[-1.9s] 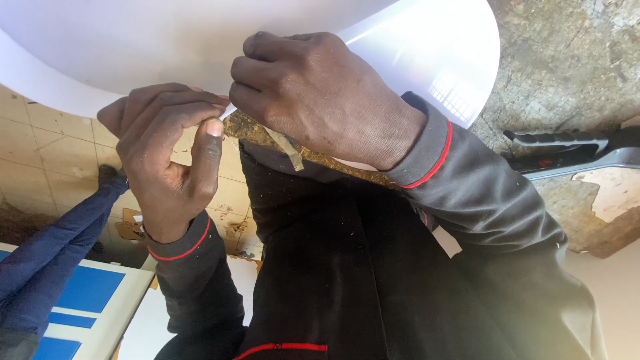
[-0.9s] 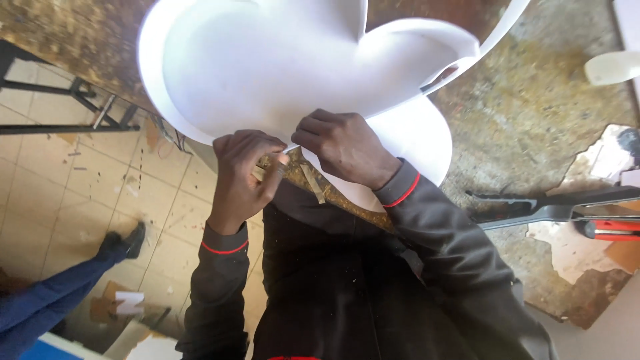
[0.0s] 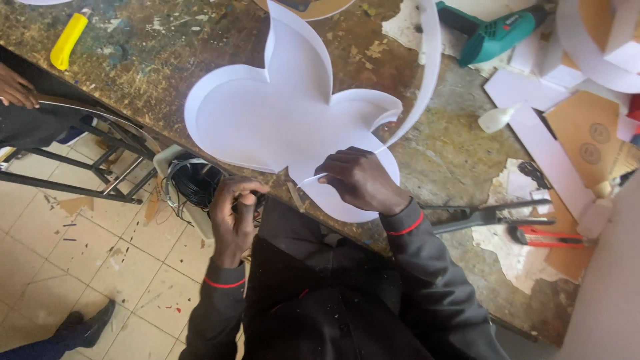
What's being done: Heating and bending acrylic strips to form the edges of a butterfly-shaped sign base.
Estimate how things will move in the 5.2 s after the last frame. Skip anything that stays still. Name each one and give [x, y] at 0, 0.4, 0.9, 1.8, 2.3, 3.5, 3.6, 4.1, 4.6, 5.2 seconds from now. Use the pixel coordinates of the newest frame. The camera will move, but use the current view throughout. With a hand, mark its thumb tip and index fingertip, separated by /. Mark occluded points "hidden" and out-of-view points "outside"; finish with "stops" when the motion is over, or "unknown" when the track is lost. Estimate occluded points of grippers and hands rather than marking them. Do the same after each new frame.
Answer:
long white acrylic strip: [426, 85] [422, 110] [423, 104] [434, 102] [439, 102] [441, 103] [439, 103] [439, 96] [434, 97] [433, 91]
left hand: [249, 191]/[261, 185] [310, 229]/[308, 213] [251, 222]/[262, 200] [352, 211]/[357, 195] [390, 212]/[396, 173] [353, 152]/[354, 148] [352, 153]/[353, 152] [354, 157]/[354, 157] [379, 225]/[375, 190] [385, 225]/[387, 211]
right hand: [315, 179]/[318, 179] [333, 221]/[333, 218] [332, 201]/[335, 198] [384, 187]/[393, 184] [411, 178]/[417, 191] [401, 174]/[400, 185] [398, 173]/[400, 184] [396, 172]/[399, 183] [401, 173]/[401, 181] [400, 179]/[407, 187]

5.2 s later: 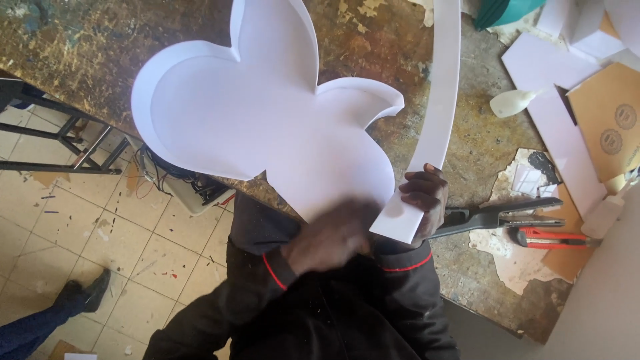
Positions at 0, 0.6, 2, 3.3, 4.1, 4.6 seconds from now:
long white acrylic strip: [444, 85] [441, 70] [445, 24] outside [448, 11] [448, 15]
white butterfly-shaped sign base: [275, 120] [277, 121] [281, 118] [269, 134] [272, 142] [273, 139]
left hand: [378, 236]/[381, 217] [306, 136]/[295, 91] [278, 42]/[283, 3] [311, 156]/[288, 124] [278, 169]/[250, 131] [326, 236]/[336, 242]
right hand: [397, 194]/[404, 200] [353, 196]/[360, 193] [336, 193]/[339, 194] [333, 199]/[337, 198] [361, 205]/[362, 200] [375, 216]/[374, 200]

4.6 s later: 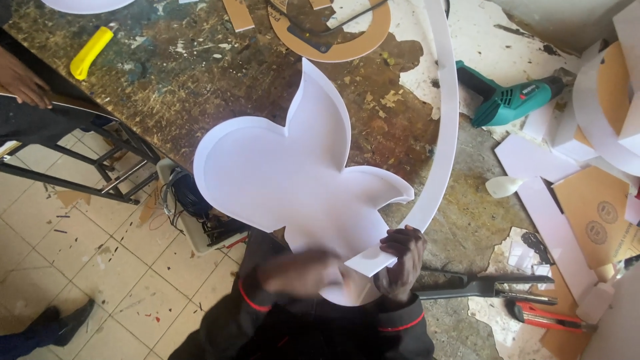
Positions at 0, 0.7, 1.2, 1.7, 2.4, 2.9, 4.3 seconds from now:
long white acrylic strip: [449, 115] [445, 109] [440, 109] [443, 110] [440, 115] [444, 146] [433, 94]
white butterfly-shaped sign base: [305, 185] [304, 185] [305, 195] [309, 163] [299, 153] stops
left hand: [335, 281]/[343, 288] [355, 235]/[353, 201] [351, 271]/[353, 235] [361, 227]/[358, 200] [322, 258]/[340, 242] [358, 292]/[385, 274] [316, 179]/[322, 171]
right hand: [383, 262]/[383, 249] [376, 253]/[374, 248] [370, 251]/[374, 248] [380, 260]/[402, 234] [388, 236]/[416, 201] [412, 233]/[441, 196] [321, 170]/[329, 163]

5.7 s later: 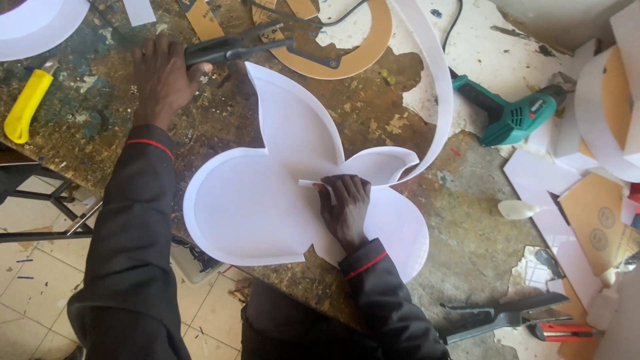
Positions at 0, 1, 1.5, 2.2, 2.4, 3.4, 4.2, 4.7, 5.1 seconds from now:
long white acrylic strip: [443, 90] [428, 198] [473, 230] [452, 196] [430, 194] [421, 182] [420, 194] [418, 198] [423, 200]
black corded hair straightener: [215, 52] [405, 265] [433, 299] outside outside outside [589, 318] [594, 327] [579, 318]
left hand: [209, 63]/[178, 51] [377, 264]/[378, 236] [413, 287]/[422, 273] [418, 296]/[431, 267] [358, 261]/[385, 248] [396, 271]/[396, 265] [452, 262]/[454, 260] [440, 257]/[453, 259] [457, 265]/[451, 261]
right hand: [320, 183]/[322, 183] [381, 305]/[382, 285] [408, 268]/[425, 242] [565, 355]/[560, 328] outside/[531, 334] [504, 329]/[530, 303] [521, 297]/[570, 284] [531, 304]/[580, 293] [521, 298]/[565, 290]

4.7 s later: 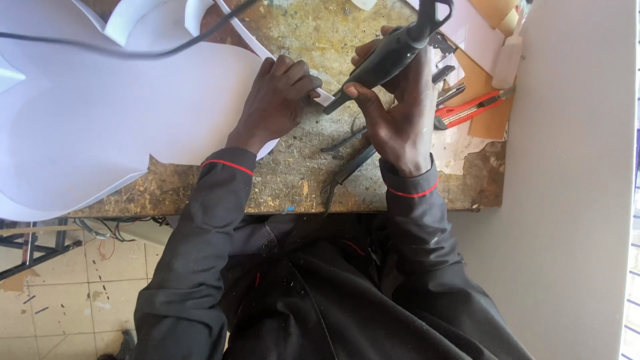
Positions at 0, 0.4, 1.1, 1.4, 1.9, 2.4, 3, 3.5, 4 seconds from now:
long white acrylic strip: [245, 35] [246, 34] [240, 31] [225, 13] outside outside outside outside outside
black corded hair straightener: [380, 62] [363, 60] [370, 80] [397, 78] [375, 93] [374, 81] [378, 83] [373, 69] [373, 76]
left hand: [306, 95]/[313, 89] [318, 93]/[311, 92] [302, 89]/[309, 89] [321, 84]/[314, 83] [314, 86]/[321, 80] [316, 85]/[322, 79] [310, 85]/[319, 81] [311, 85]/[319, 81] [308, 79]/[315, 79]
right hand: [346, 83]/[386, 34] [326, 82]/[366, 40] [335, 103]/[363, 51] [350, 87]/[380, 43] [345, 111]/[379, 59] [344, 99]/[377, 55] [346, 104]/[378, 56] [341, 90]/[371, 44] [347, 92]/[377, 51]

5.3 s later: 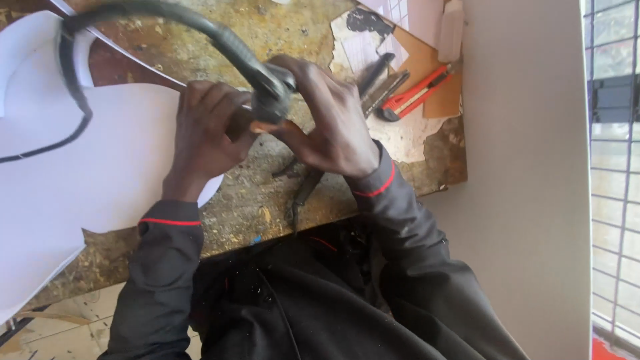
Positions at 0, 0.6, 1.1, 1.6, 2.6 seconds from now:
black corded hair straightener: [268, 100] [242, 93] [236, 99] [237, 103] [239, 111]
left hand: [261, 120]/[250, 102] [251, 125]/[249, 121] [247, 133]/[232, 134] [243, 125]/[230, 136] [241, 128]/[231, 120]
right hand: [254, 127]/[274, 61] [245, 135]/[252, 59] [245, 140]/[249, 66] unknown

